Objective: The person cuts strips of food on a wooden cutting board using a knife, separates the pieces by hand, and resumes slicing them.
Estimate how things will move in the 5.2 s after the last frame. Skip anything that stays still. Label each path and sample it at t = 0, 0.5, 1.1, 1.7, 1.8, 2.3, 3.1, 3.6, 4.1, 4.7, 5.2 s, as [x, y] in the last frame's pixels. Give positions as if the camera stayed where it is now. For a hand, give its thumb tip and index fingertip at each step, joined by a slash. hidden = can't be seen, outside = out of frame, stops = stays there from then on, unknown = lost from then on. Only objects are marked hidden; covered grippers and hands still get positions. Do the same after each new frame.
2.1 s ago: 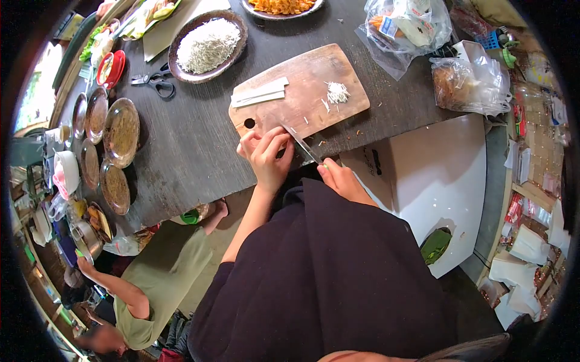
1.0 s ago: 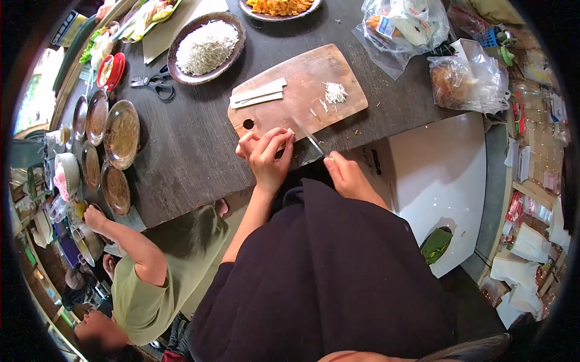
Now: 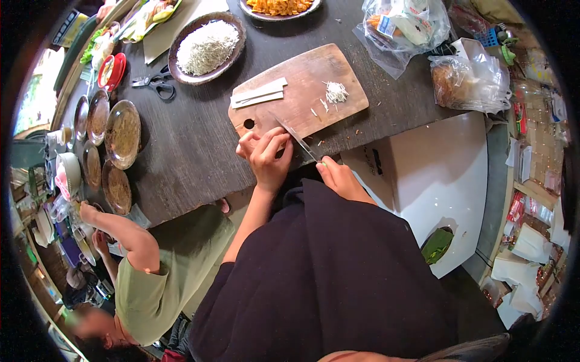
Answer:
green-handled kitchen knife: [303, 145] [305, 149] [297, 140] [303, 146] [302, 146] [315, 134] [344, 116] [348, 124] [316, 136] [309, 143] [305, 148]
left hand: [289, 137]/[287, 136] [288, 139]/[286, 137] [288, 139]/[287, 137] [288, 139]/[287, 138] [288, 139]/[287, 137] [290, 137]/[288, 135] [290, 137]/[290, 134] [288, 138]/[284, 134] [289, 134]/[269, 119] [290, 134]/[252, 112] [288, 135]/[254, 111]
right hand: [318, 161]/[324, 166] [316, 163]/[324, 167] [313, 159]/[320, 162] [315, 162]/[323, 166] [314, 162]/[321, 166] [325, 150]/[332, 155] [357, 135]/[366, 138] [363, 153]/[368, 154] [335, 157]/[337, 160] [325, 160]/[332, 168] [320, 163]/[328, 172]

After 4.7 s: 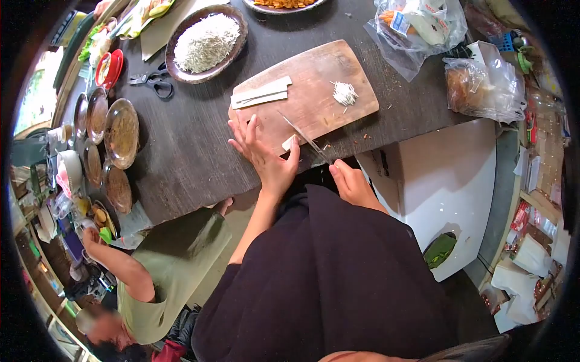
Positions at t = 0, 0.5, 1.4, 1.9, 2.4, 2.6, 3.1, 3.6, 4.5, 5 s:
green-handled kitchen knife: [314, 146] [310, 151] [308, 155] [307, 149] [304, 150] [306, 148] [303, 149] stops
right hand: [330, 165]/[338, 173] [325, 168]/[333, 177] [320, 174]/[331, 178] [320, 169]/[329, 173] [316, 169]/[326, 173] [317, 166]/[326, 170] stops

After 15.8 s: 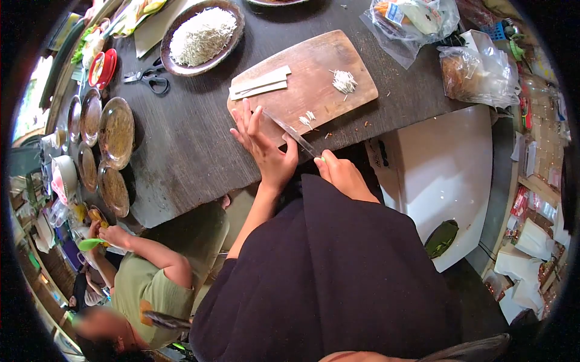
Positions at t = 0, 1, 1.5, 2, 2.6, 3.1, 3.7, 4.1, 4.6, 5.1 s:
green-handled kitchen knife: [300, 139] [300, 140] [301, 137] [330, 112] [396, 98] [401, 64] [400, 101] [367, 138] [385, 120] [391, 118]
wooden cutting board: [304, 87] [304, 87] [304, 87] [304, 87] [347, 76] [344, 76] [352, 85] stops
short white food strip: [286, 137] [286, 138] [286, 137] [292, 135] [351, 127] [351, 127] [351, 127] [351, 134] [361, 125] [367, 120]
left hand: [284, 132]/[259, 104] [284, 133]/[259, 105] [286, 131]/[257, 106] [283, 123]/[249, 101] [332, 123]/[308, 99] [334, 131]/[304, 104] [347, 141]/[333, 121] [344, 136]/[340, 129] [353, 127]/[348, 121] [359, 124]/[355, 117]
right hand: [316, 157]/[326, 161] [316, 157]/[326, 162] [317, 152]/[327, 157] [350, 136]/[355, 144] [402, 120]/[407, 127] [408, 84]/[411, 77] [413, 127]/[414, 127] [385, 155]/[389, 155] [399, 137]/[404, 134] [402, 143]/[404, 116]

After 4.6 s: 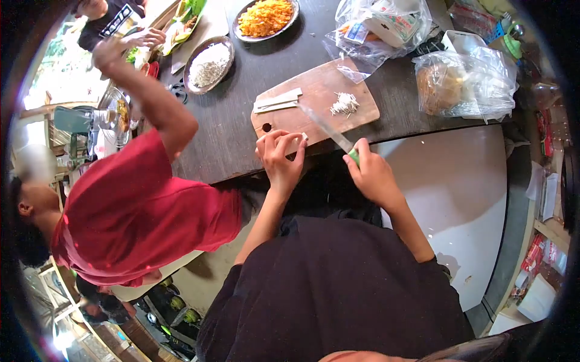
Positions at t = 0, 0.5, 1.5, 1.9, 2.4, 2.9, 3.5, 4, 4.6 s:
short white food strip: [303, 137] [310, 133] [318, 131] [315, 134] [315, 133] [314, 135] stops
left hand: [303, 140]/[297, 134] [310, 138]/[304, 131] [317, 137]/[311, 130] [316, 136]/[312, 131] [316, 136]/[309, 131] [316, 136]/[310, 131] [316, 138]/[310, 132] stops
right hand: [348, 151]/[359, 150] [349, 157]/[350, 129] [347, 167]/[337, 138] [342, 168]/[332, 140] [345, 159]/[339, 130] [341, 164]/[333, 137] [341, 161]/[333, 137] stops

